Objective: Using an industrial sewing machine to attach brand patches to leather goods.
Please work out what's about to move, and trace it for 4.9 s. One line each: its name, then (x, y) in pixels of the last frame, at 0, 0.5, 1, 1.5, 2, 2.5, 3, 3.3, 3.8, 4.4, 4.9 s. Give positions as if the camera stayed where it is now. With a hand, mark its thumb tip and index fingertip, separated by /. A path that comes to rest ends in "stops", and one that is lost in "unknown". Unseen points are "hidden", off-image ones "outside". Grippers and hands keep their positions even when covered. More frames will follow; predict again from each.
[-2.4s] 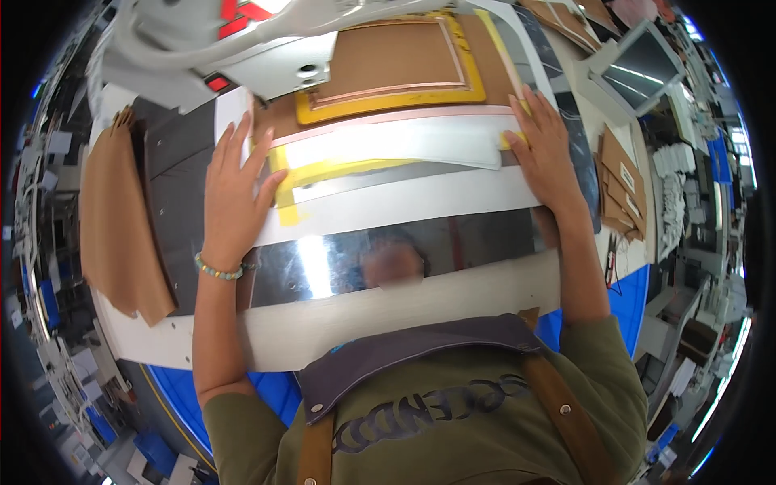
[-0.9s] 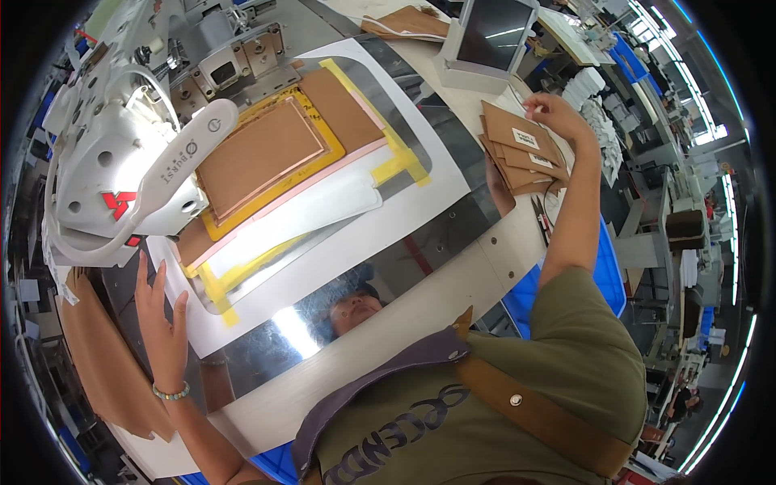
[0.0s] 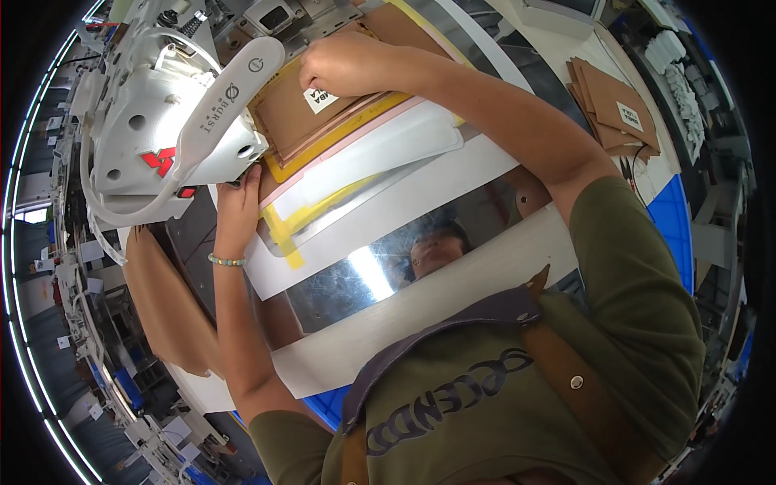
small brown patch with white brand label: (306, 102) (303, 112) (313, 91) (326, 83) (321, 85) (319, 78) (320, 81) (331, 104) (346, 137) (359, 148) (357, 149)
left hand: (255, 172)/(254, 161) (265, 158)/(270, 133) (226, 173)/(222, 158) (262, 142)/(263, 116) (245, 139)/(240, 111) (251, 135)/(253, 109) (255, 142)/(253, 113) (247, 157)/(247, 141) (241, 189)/(245, 174) (282, 217)/(288, 197) (328, 189)/(321, 151)
right hand: (313, 84)/(312, 86) (314, 96)/(308, 101) (304, 144)/(276, 161) (307, 140)/(283, 159) (310, 136)/(285, 156) (310, 133)/(287, 149) (303, 140)/(285, 156) (304, 125)/(287, 129) (313, 146)/(295, 155) (387, 110)/(363, 101) (398, 129)/(388, 97)

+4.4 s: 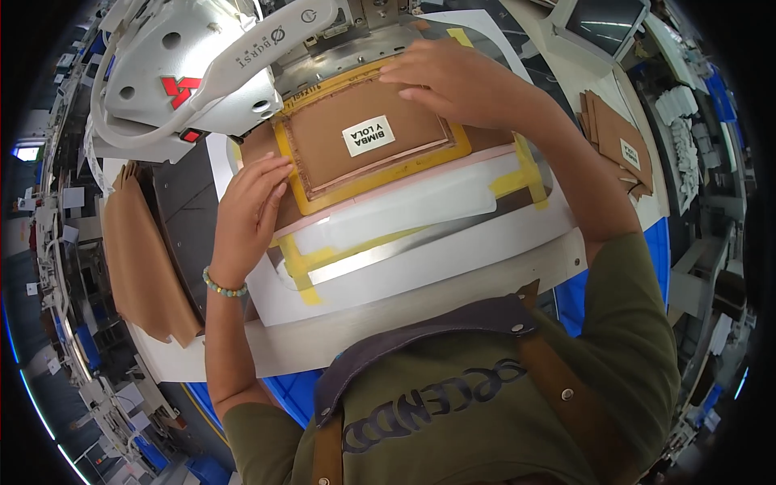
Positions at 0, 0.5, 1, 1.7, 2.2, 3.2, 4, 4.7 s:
small brown patch with white brand label: (367, 131) (364, 132) (364, 133) (356, 133) (332, 143) (265, 177) (259, 176) (253, 170)
left hand: (277, 186)/(287, 167) (327, 167)/(328, 128) (331, 167)/(326, 132) (330, 163)/(324, 129) (332, 157)/(332, 128) (302, 166)/(305, 138) (296, 216)/(304, 181) (292, 204)/(306, 179)
right hand: (404, 100)/(381, 87) (407, 121)/(404, 89) (412, 115)/(407, 90) (413, 114)/(399, 89) (381, 125)/(370, 104) (327, 156)/(313, 130) (330, 152)/(299, 149) (390, 113)/(359, 102)

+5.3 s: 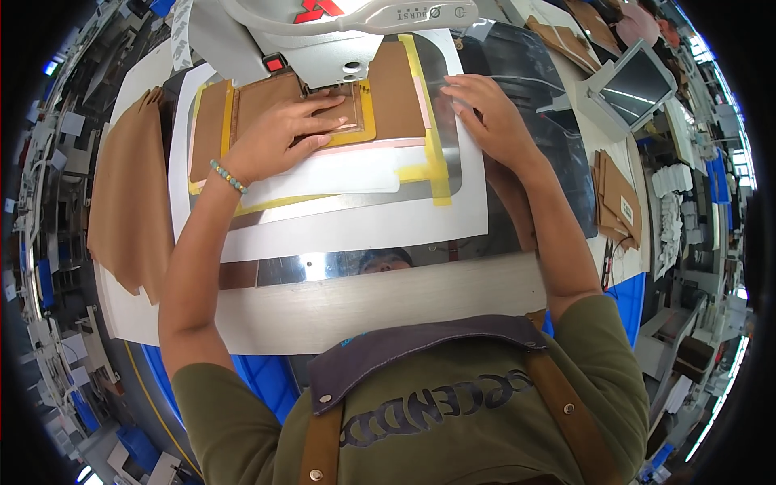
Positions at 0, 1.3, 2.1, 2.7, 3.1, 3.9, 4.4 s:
small brown patch with white brand label: (291, 107) (296, 95) (296, 95) (296, 95) (153, 132) (243, 379) hidden
large brown leather panel: (306, 103) (306, 103) (306, 103) (314, 92) (150, 132) (236, 375) (230, 350)
left hand: (323, 137)/(342, 122) (267, 71)/(241, 45) (214, 115)/(197, 103) (211, 103)/(209, 102) (90, 150)/(86, 143) (248, 416)/(235, 412) (251, 357)/(243, 355)
right hand: (462, 108)/(448, 89) (454, 107)/(443, 96) (453, 102)/(442, 92) (456, 105)/(445, 95) (450, 102)/(438, 95) (449, 99)/(438, 91) (465, 104)/(453, 95)

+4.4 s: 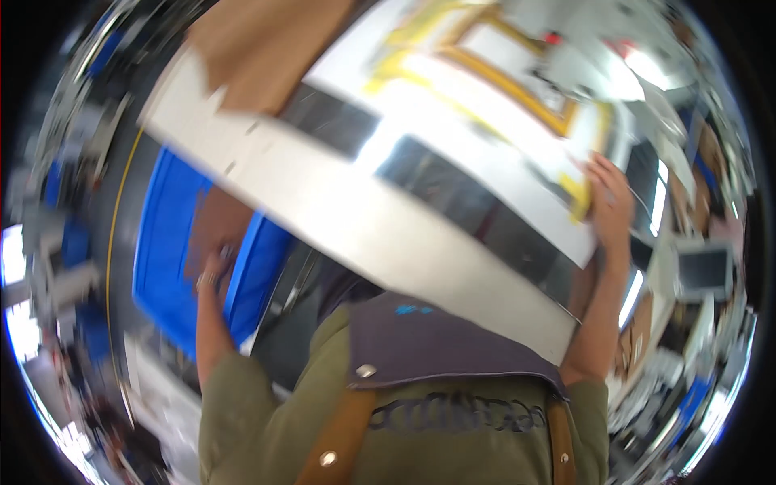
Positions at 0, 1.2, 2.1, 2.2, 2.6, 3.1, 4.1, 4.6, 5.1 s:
large brown leather panel with sewn label pocket: hidden (655, 118) (632, 162) (632, 163) (631, 158) (618, 156) (622, 171) (623, 231) (605, 206)
thread snips with black cord: (603, 363) (603, 363) (603, 363) (603, 363) (603, 363) (603, 363) (603, 363) (602, 367) (642, 253)
left hand: (232, 250)/(225, 243) (291, 91)/(307, 82) (567, 175)/(586, 159) (562, 172)/(579, 156) (565, 165)/(582, 152) (562, 171)/(575, 158) (600, 166)/(612, 156) (597, 218)/(608, 211) (618, 210)/(616, 199)
right hand: (596, 178)/(591, 165) (651, 170)/(653, 163) (610, 203)/(618, 187) (610, 211)/(618, 194) (635, 220)/(639, 204) (621, 151)/(621, 157) (660, 352)/(663, 351) (592, 375)/(603, 365) (628, 257)/(631, 246)

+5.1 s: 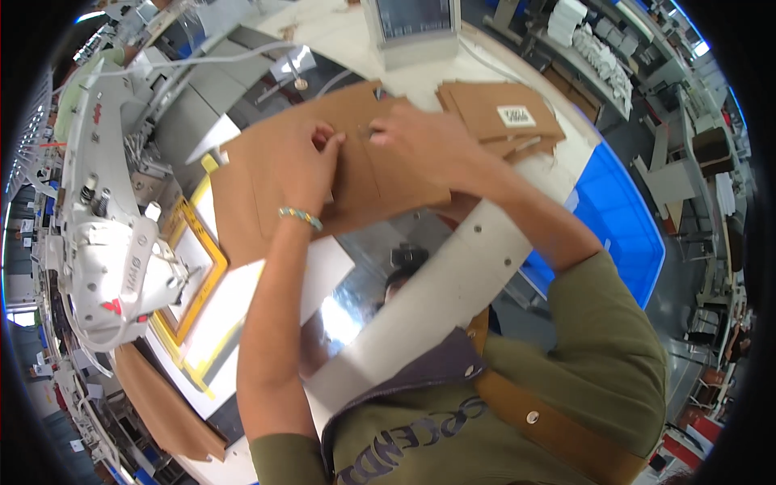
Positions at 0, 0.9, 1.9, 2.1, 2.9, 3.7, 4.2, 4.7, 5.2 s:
large brown leather panel with sewn label pocket: (325, 167) (335, 169) (333, 173) (321, 177) (282, 161) (272, 162) (271, 148) (282, 135) (279, 141)
thread snips with black cord: (376, 131) (352, 134) (464, 72) (468, 101) stops
left hand: (340, 134)/(330, 132) (331, 134)/(329, 137) (361, 287)/(398, 257) (301, 274)/(314, 239) (262, 254)/(261, 241) (249, 260)/(253, 244) (265, 261)/(259, 254) (264, 254)/(260, 246) (256, 264)/(253, 259)
right hand: (382, 151)/(374, 136) (354, 143)/(358, 129) (458, 73)/(462, 61) (439, 150)/(422, 121) (403, 120)/(398, 116) (365, 97)/(363, 100) (361, 84)/(353, 89) (368, 63)/(360, 65) (361, 73)/(354, 76)

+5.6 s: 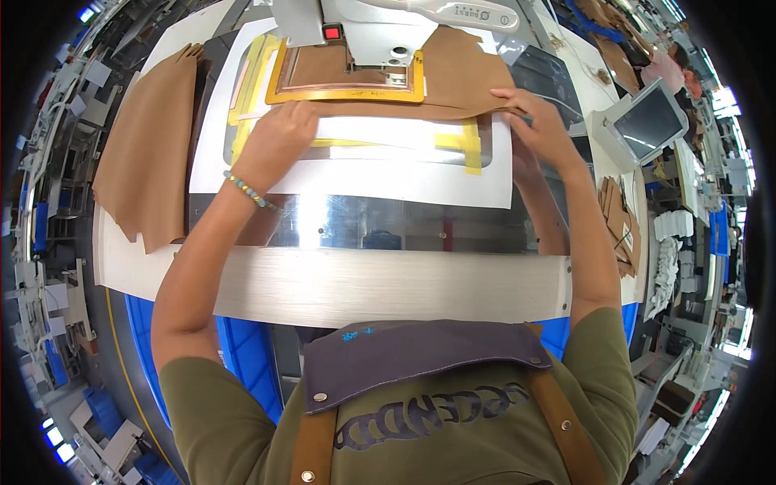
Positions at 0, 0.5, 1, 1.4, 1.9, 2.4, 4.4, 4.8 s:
large brown leather panel with sewn label pocket: (394, 75) (343, 64) (347, 67) (351, 71) (345, 67) stops
left hand: (297, 129)/(305, 117) (237, 120)/(245, 103) (240, 98)/(242, 86) (274, 32)/(267, 29) (204, 295)/(218, 270) (220, 167)/(233, 144) (277, 156)/(282, 119) (279, 164)/(291, 131)
right hand: (510, 115)/(501, 99) (452, 94)/(446, 81) (459, 135)/(450, 110) unknown

